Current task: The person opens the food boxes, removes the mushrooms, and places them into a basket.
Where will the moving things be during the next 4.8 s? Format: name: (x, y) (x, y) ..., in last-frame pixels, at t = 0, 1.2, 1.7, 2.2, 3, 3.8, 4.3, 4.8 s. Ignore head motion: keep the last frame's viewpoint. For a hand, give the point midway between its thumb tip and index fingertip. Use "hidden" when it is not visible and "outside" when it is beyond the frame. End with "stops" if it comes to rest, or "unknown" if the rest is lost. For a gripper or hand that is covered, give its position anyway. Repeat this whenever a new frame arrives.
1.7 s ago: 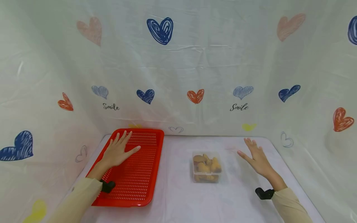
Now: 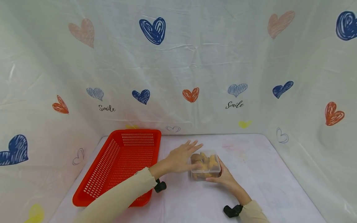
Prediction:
left hand: (201, 156) (211, 168) (212, 170) (212, 168) (209, 167) (208, 148) (200, 135) (193, 129)

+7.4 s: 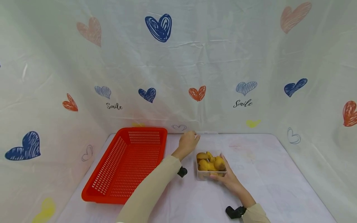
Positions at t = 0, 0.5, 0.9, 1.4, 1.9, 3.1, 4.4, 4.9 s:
yellow mushroom with round brown cap: (220, 164) (220, 164) (220, 164) (220, 164) (220, 164) (216, 155) (167, 136) (155, 140)
left hand: (197, 136) (222, 144) (226, 163) (223, 168) (222, 167) (218, 156) (167, 136) (154, 140)

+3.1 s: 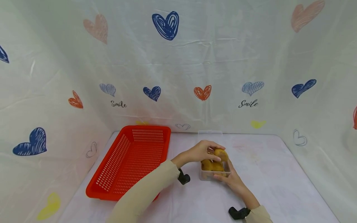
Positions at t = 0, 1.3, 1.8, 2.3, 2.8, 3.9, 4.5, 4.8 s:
yellow mushroom with round brown cap: (220, 155) (171, 135) (159, 138) (155, 144) (154, 152) stops
left hand: (222, 156) (171, 135) (158, 139) (154, 147) (153, 155) (153, 142) (173, 137) (190, 143)

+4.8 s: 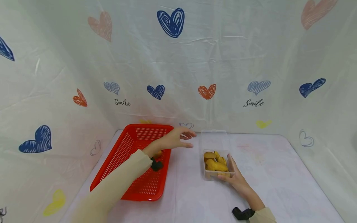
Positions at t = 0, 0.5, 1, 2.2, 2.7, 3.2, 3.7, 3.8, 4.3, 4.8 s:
yellow V-shaped mushroom: (215, 166) (215, 166) (217, 166) (218, 166) (220, 166) (221, 162) (213, 152) (211, 151) (192, 142) (171, 137)
left hand: (193, 142) (210, 157) (213, 166) (212, 169) (213, 169) (214, 164) (206, 155) (203, 154) (185, 146) (163, 141)

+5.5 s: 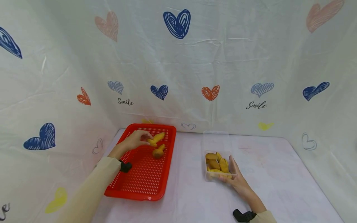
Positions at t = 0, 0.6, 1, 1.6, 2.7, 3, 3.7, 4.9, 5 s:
left hand: (148, 143) (147, 145) (147, 146) (146, 143) (189, 138) (200, 143) (211, 153) (213, 161) (213, 161)

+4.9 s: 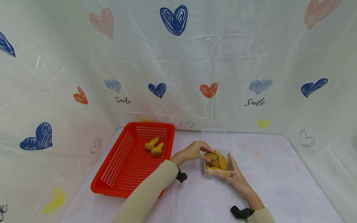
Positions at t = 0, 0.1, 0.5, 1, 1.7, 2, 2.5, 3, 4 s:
brownish-yellow two-lobed mushroom: (212, 159) (212, 159) (213, 160) (213, 159) (208, 146) (198, 140) (177, 136) (160, 142) (151, 158)
left hand: (212, 159) (212, 159) (212, 160) (213, 159) (207, 146) (196, 138) (173, 133) (155, 139) (146, 155)

